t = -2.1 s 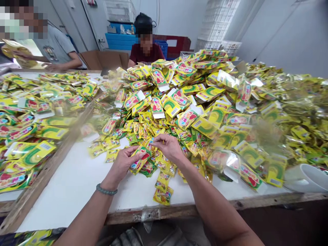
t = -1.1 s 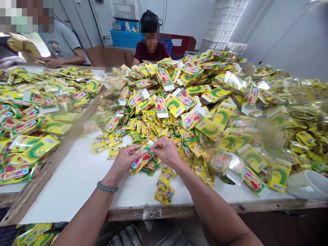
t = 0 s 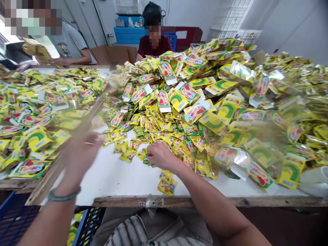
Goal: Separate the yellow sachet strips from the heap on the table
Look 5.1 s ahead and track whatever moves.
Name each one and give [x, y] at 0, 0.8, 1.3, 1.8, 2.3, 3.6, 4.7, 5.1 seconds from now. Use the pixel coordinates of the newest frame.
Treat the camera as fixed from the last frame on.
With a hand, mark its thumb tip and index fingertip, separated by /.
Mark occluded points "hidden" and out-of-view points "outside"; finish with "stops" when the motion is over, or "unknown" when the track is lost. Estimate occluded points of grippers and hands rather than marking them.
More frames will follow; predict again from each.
yellow watermelon-print carton: [195, 113] [195, 113] [195, 113] [195, 113] [193, 111] [148, 146] hidden hidden
right hand: [149, 162]/[150, 156] [154, 138]/[153, 136] [149, 149]/[153, 139] [152, 138]/[150, 135] [154, 141]/[150, 139] [159, 137]/[158, 127] [150, 161]/[146, 153] [148, 155]/[145, 150]

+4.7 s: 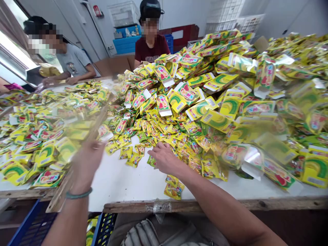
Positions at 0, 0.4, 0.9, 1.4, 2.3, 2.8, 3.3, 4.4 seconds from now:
yellow watermelon-print carton: [176, 101] [176, 101] [176, 101] [176, 101] [176, 101] [176, 101] [173, 103] [152, 153]
bunch of small yellow sachets: hidden [138, 155] [152, 147] [156, 142] [155, 150] [160, 137] [155, 141] [163, 138]
right hand: [155, 165]/[150, 158] [153, 159]/[149, 154] [150, 142]/[153, 146] [156, 144]/[151, 139] [155, 153]/[153, 145] [157, 140]/[159, 138] [154, 147]/[153, 144] [159, 136]/[160, 135]

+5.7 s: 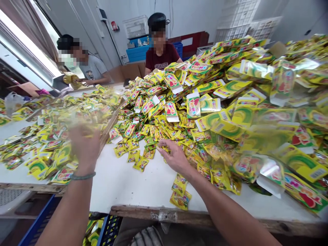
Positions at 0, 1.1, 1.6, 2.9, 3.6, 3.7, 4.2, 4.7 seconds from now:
yellow watermelon-print carton: [171, 111] [171, 111] [171, 111] [171, 111] [172, 114] [173, 115] [158, 148] [158, 152]
bunch of small yellow sachets: hidden [160, 154] [160, 151] [163, 147] [169, 143] [168, 144] [168, 143] [172, 141]
right hand: [158, 149]/[157, 145] [158, 150]/[161, 155] [161, 147]/[164, 150] [162, 143]/[164, 140] [164, 144]/[164, 142] [164, 146]/[163, 145] [165, 145]/[163, 144] [169, 140]/[169, 139]

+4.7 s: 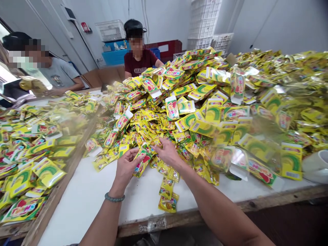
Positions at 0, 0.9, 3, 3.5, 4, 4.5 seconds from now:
yellow watermelon-print carton: [123, 152] [123, 152] [120, 167] [125, 166] [124, 180] [96, 193]
bunch of small yellow sachets: [155, 145] [146, 149] hidden hidden hidden hidden
bunch of small yellow sachets: hidden hidden [148, 151] [147, 147] [140, 157] [128, 162]
left hand: [145, 156]/[141, 151] [147, 159]/[144, 152] [122, 170]/[112, 156] [127, 167]/[127, 161] [127, 174]/[128, 170] [111, 183]/[113, 175]
right hand: [153, 145]/[152, 144] [148, 150]/[148, 145] [150, 147]/[150, 151] [146, 147]/[151, 148] [137, 161]/[146, 159] [130, 165]/[126, 165]

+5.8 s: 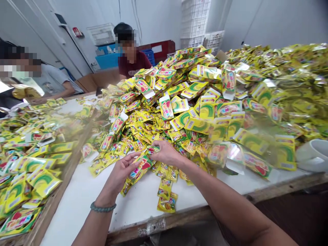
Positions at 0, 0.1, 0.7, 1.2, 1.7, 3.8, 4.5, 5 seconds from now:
left hand: [144, 162]/[143, 153] [147, 160]/[146, 152] [145, 162]/[145, 154] [143, 163]/[145, 155] [150, 165]/[149, 155] [60, 157]/[42, 155] [139, 151]/[137, 153] [140, 146]/[134, 151]
right hand: [152, 156]/[151, 153] [154, 153]/[154, 149] [153, 157]/[154, 153] [152, 157]/[150, 156] [155, 161]/[153, 158] [147, 154]/[144, 153] [145, 160]/[142, 159] [151, 150]/[151, 150]

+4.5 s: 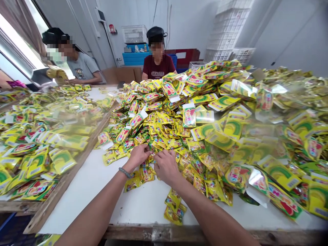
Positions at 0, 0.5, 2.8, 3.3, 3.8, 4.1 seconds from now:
yellow watermelon-print carton: [219, 141] [219, 141] [221, 140] [165, 123] [156, 154] [155, 156]
bunch of small yellow sachets: hidden [165, 156] hidden [177, 145] [181, 144] [174, 148]
left hand: [151, 151]/[149, 152] [154, 147]/[148, 150] [223, 145]/[238, 134] [173, 132]/[165, 122] [157, 153]/[155, 148] [163, 157]/[161, 149]
right hand: [157, 162]/[154, 160] [167, 154]/[166, 154] unknown

